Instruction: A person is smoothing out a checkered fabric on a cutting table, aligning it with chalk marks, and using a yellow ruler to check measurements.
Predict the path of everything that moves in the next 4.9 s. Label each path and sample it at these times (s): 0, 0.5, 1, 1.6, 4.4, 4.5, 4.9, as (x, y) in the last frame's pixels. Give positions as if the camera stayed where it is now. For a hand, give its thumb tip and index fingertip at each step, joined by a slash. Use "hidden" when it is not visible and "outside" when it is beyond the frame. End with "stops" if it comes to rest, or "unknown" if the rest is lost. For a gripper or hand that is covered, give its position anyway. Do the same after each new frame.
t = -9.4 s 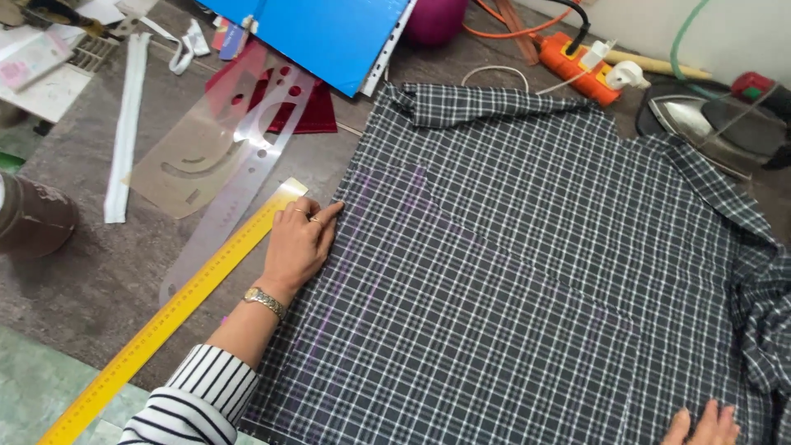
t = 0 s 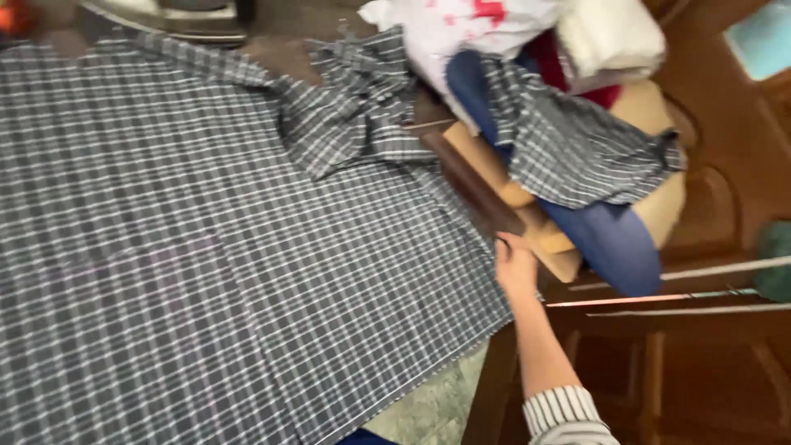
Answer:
large checkered fabric: (173, 235) (193, 230) (147, 280) stops
right hand: (500, 242)/(500, 233) (456, 249)/(454, 248) (466, 223)/(462, 220) (173, 207)/(165, 205) outside outside outside

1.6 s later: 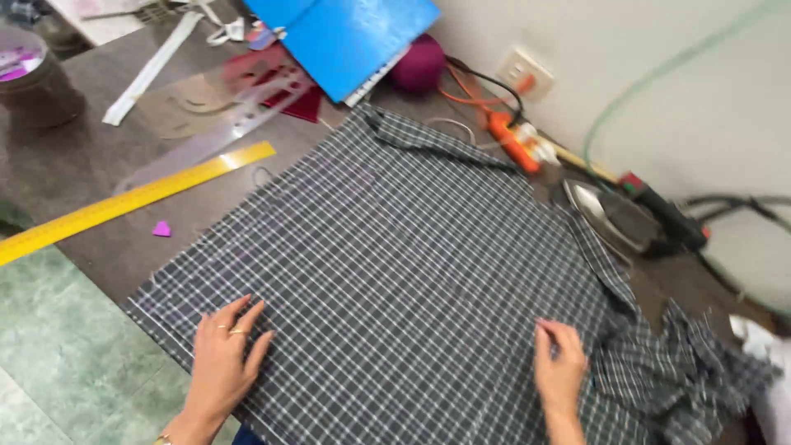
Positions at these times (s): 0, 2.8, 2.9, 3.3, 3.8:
right hand: (542, 331)/(537, 324) (314, 148)/(317, 146) (313, 149)/(317, 146) (313, 148)/(317, 146) (313, 134)/(317, 141)

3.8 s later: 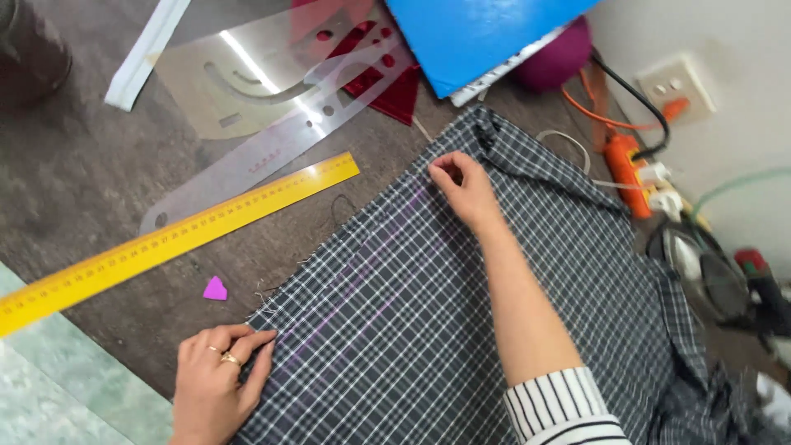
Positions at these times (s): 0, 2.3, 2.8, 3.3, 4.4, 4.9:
yellow ruler: (154, 247) hidden outside outside outside outside
large checkered fabric: (476, 352) (561, 397) outside outside outside outside
right hand: (433, 168)/(433, 175) outside outside outside outside outside

